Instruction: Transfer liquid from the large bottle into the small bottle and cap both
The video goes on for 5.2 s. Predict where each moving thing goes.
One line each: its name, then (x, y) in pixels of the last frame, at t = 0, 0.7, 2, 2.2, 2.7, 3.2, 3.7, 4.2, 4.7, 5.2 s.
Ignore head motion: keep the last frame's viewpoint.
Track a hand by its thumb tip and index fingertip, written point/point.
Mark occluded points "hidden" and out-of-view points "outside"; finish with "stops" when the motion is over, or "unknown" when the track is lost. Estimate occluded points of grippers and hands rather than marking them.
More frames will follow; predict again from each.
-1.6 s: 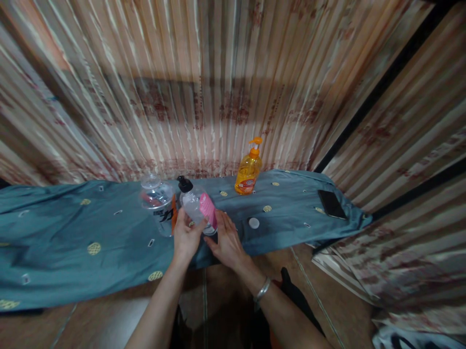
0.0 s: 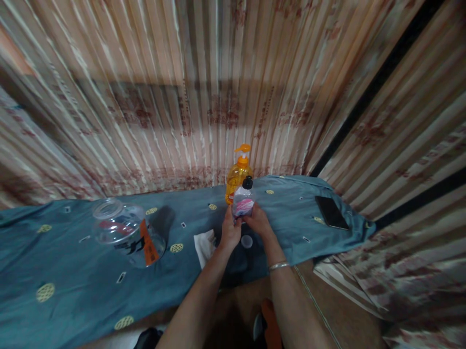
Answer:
small bottle with pink label and black cap: (243, 200) (242, 204) (216, 227) stops
large clear bottle with orange label: (131, 236) (131, 236) (131, 236) (131, 236) (133, 231) stops
white bottle cap: (247, 241) (247, 241) (247, 234) (206, 231) (108, 209) (107, 210) (111, 210) (109, 210) stops
left hand: (240, 219)/(232, 202) (235, 228)/(226, 208) (128, 282)/(113, 264) (141, 262)/(94, 245) (151, 246)/(106, 226) (150, 244)/(115, 221) (147, 246)/(116, 222) stops
right hand: (243, 217)/(243, 206) (243, 217)/(245, 205) (246, 237)/(248, 232) (201, 238)/(203, 226) (120, 215)/(102, 207) (117, 215)/(107, 211) (116, 220)/(113, 211) (103, 221)/(125, 203) (108, 222)/(125, 203) (105, 223)/(122, 207)

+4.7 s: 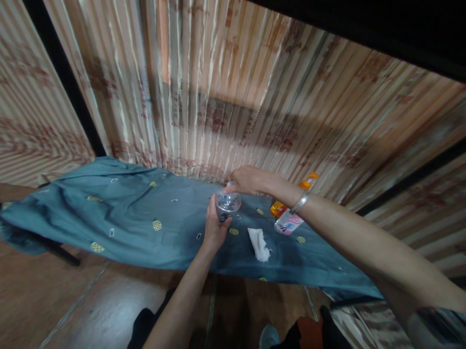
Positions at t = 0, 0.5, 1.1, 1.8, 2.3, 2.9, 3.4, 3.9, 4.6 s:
large clear bottle with orange label: (228, 204) (226, 203) (223, 204) (227, 208) (225, 208) (222, 207) (224, 209) (219, 209) (224, 209)
white bottle cap: (230, 185) (229, 185) (225, 186) (230, 187) (229, 187) (223, 187) (225, 190) (221, 189) (229, 190)
white tissue: (258, 244) (258, 244) (258, 244) (257, 225) (241, 204) (240, 201) (241, 201) (235, 205) (241, 205)
right hand: (228, 191)/(232, 183) (228, 191)/(231, 185) (234, 187)/(237, 176) (256, 223)/(251, 222) (238, 215)/(236, 197) (238, 211)/(234, 196) (238, 210)/(236, 194) (233, 217)/(230, 199) (238, 216)/(235, 199)

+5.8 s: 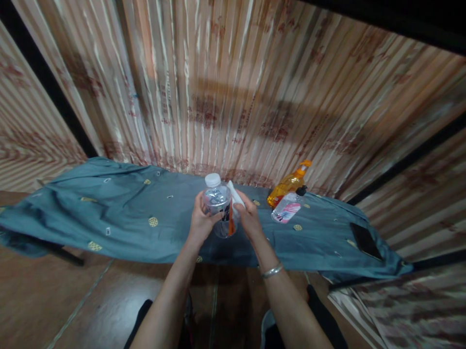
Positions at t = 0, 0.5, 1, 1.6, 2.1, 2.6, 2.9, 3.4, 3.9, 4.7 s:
large clear bottle with orange label: (220, 205) hidden hidden (205, 201) (209, 207) (205, 201) (213, 203) (218, 202) (216, 200) (209, 198)
white bottle cap: (213, 179) hidden hidden (194, 181) (177, 182) (197, 178) (211, 181) (222, 179) (220, 178) (212, 175)
white tissue: (235, 195) (231, 197) (229, 199) (223, 204) (237, 225) (254, 229) (254, 223) (254, 223) (231, 219) (230, 215)
right hand: (234, 204)/(229, 191) (229, 209)/(227, 190) (227, 211)/(224, 193) (222, 220)/(220, 200) (236, 223)/(232, 215) (254, 236)/(249, 222) (256, 236)/(250, 222) (259, 234)/(253, 225) (237, 231)/(229, 225) (236, 227)/(229, 221)

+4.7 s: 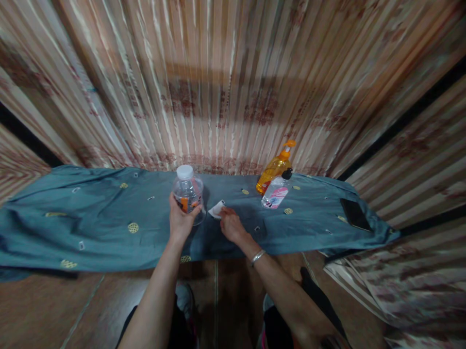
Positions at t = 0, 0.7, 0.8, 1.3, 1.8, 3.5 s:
white tissue: (217, 209) (255, 208) (227, 207) (231, 220) (239, 222) (239, 222)
black smartphone: (355, 213) (355, 213) (355, 213) (355, 213) (355, 213) (368, 231)
left hand: (200, 205)/(178, 189) (194, 209)/(159, 193) (194, 209)/(159, 193) (190, 214)/(159, 200) (278, 293)/(283, 264) (296, 266)/(298, 247)
right hand: (224, 221)/(216, 215) (258, 219)/(252, 216) (235, 217)/(229, 213) (238, 230)/(231, 220) unknown

